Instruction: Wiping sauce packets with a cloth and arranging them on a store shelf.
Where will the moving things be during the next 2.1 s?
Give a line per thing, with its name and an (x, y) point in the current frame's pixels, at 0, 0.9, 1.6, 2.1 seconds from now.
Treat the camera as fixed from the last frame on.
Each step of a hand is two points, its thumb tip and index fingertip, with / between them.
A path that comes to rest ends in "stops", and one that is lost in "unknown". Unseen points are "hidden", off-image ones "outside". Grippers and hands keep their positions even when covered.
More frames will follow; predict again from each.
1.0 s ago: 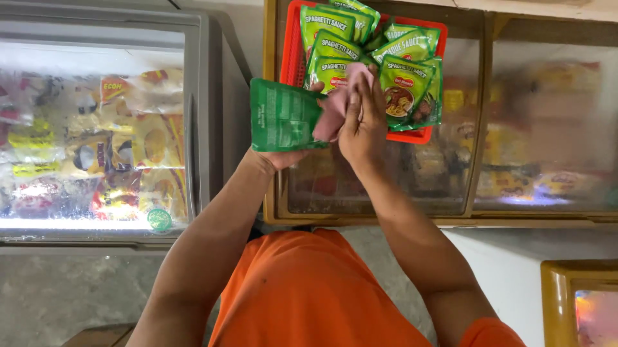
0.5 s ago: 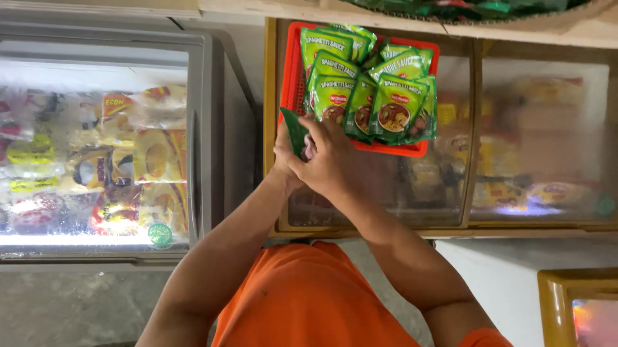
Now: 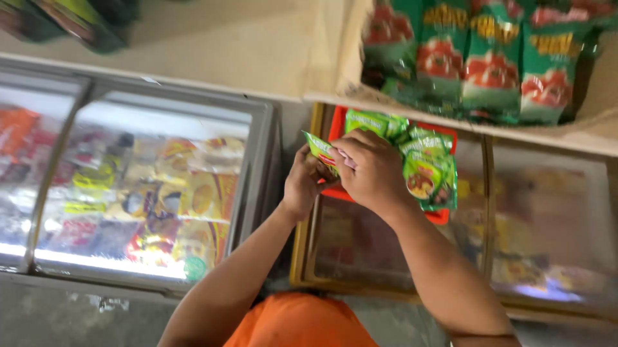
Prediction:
green barbecue sauce pouch: (323, 156) (203, 36) (193, 24) (193, 27)
pink cloth: (346, 159) (228, 5) (222, 0) outside
left hand: (308, 156)/(317, 144) (238, 105)/(203, 67) (252, 89)/(204, 48) (246, 88)/(217, 69)
right hand: (333, 152)/(335, 149) outside outside outside

